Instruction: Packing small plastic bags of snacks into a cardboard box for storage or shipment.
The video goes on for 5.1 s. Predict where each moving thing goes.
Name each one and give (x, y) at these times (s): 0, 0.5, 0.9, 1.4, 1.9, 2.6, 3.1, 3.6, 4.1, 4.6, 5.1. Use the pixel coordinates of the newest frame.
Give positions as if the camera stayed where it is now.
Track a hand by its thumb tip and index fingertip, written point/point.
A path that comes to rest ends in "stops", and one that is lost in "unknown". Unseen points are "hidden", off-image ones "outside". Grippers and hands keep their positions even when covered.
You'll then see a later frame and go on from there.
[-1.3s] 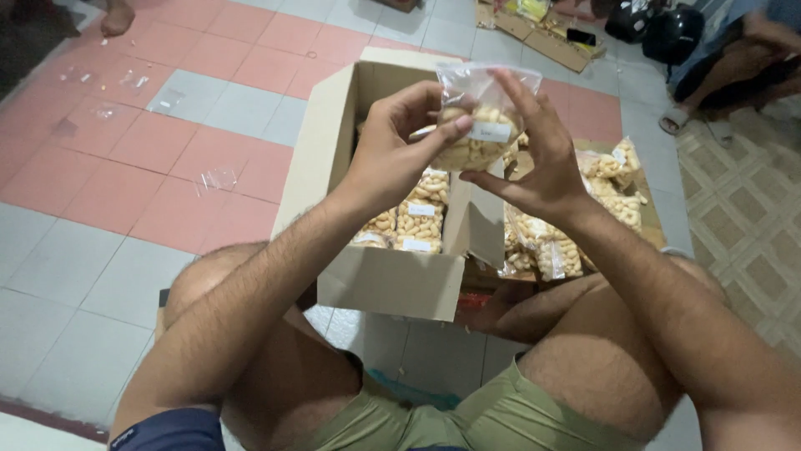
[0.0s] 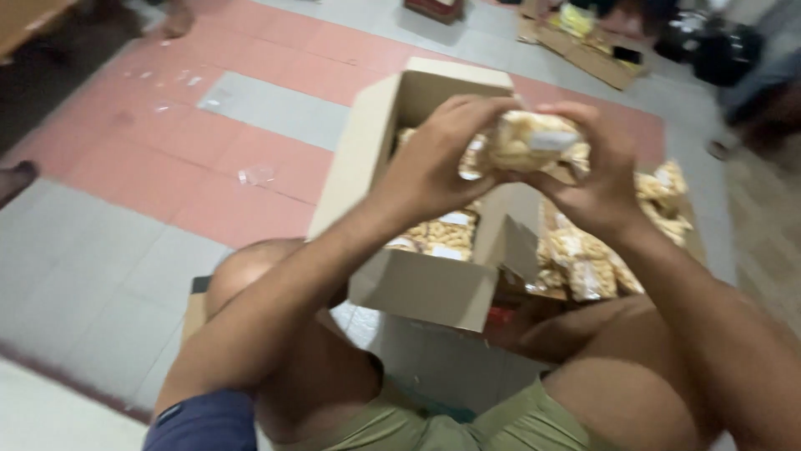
clear bag of snacks with white label: (532, 140) (461, 146) (418, 151) (419, 144) (419, 139) (420, 150) (430, 147) (420, 142) stops
clear zip bag of snacks: (578, 243) (578, 243) (578, 243) (578, 243) (578, 243) (578, 243) (578, 243) (578, 243) (578, 243) (567, 240) (611, 170)
left hand: (511, 180)/(514, 106) (453, 159)/(439, 119) (408, 166)/(412, 156) (405, 176)/(403, 170) (414, 154)/(412, 151) (403, 185)/(436, 138) (409, 180)/(436, 140) (425, 220)/(441, 186) (425, 229)/(434, 185) (426, 233)/(440, 186) (428, 224)/(446, 179)
right hand: (510, 176)/(542, 111) (508, 163)/(533, 100) (513, 172)/(519, 125) (534, 176)/(540, 138) (541, 177)/(540, 144) (537, 184)/(535, 156) (619, 159)/(623, 136) (604, 227)/(592, 209) (582, 248)/(571, 229) (569, 249)/(568, 222) (606, 192)/(615, 154)

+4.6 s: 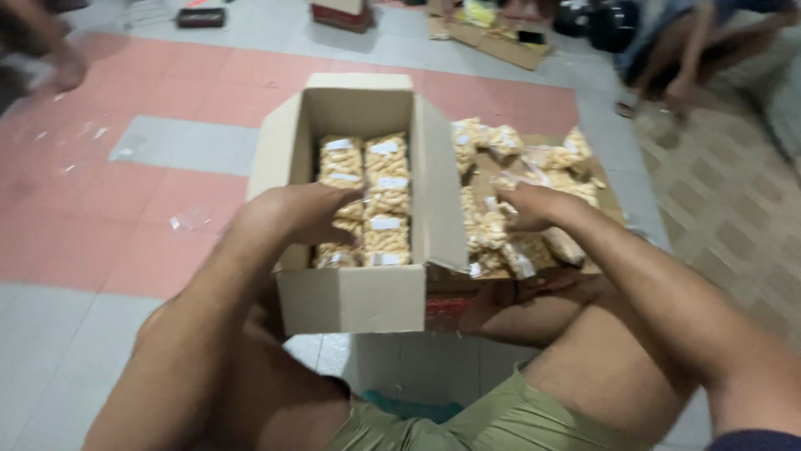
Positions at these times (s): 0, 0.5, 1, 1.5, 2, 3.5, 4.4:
clear zip bag of snacks: (497, 222) (513, 151) (390, 144) (371, 163) (375, 186) (389, 171) (381, 161)
left hand: (356, 245)/(362, 196) (354, 237)/(365, 189) (400, 167)/(389, 141) (393, 156)/(387, 141) (386, 151)/(381, 139) (386, 138)/(387, 139) (408, 178)/(389, 142)
right hand: (502, 229)/(497, 204) (516, 171)/(516, 134) (428, 153)/(457, 115) (403, 176)/(425, 113) (416, 161)/(417, 136) (449, 134)/(445, 97) (404, 202)/(420, 114)

